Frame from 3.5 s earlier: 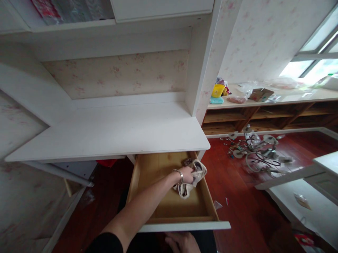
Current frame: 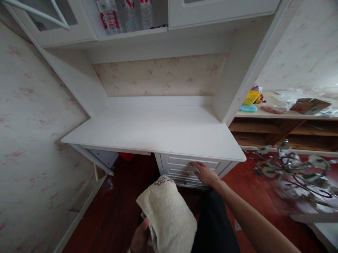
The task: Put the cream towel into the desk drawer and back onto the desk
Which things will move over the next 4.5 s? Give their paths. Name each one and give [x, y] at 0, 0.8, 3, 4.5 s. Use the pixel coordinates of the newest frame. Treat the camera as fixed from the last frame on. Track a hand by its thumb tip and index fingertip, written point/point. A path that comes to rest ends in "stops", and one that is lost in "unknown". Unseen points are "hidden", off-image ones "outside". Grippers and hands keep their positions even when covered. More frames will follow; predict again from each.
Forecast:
cream towel: hidden [165, 166] [186, 173] [217, 174]
right hand: [196, 171]/[191, 163] [225, 150]/[222, 145] [225, 150]/[225, 143] [225, 150]/[224, 144]

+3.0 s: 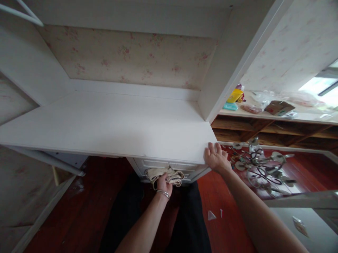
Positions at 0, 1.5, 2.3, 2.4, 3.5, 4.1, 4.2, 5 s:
cream towel: [165, 176] [196, 178] [152, 175] [149, 173] [147, 130] stops
left hand: [168, 173]/[167, 172] [197, 177]/[197, 175] [153, 172]/[149, 169] [148, 170]/[146, 168] [145, 136]/[145, 134] [110, 137]/[108, 132] stops

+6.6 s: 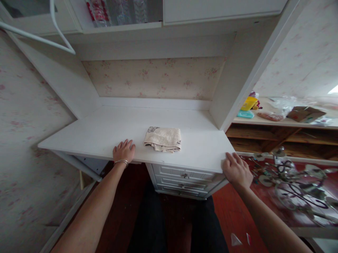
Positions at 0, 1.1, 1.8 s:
right hand: [228, 159]/[227, 153] [218, 167]/[218, 161] [183, 181]/[183, 176]

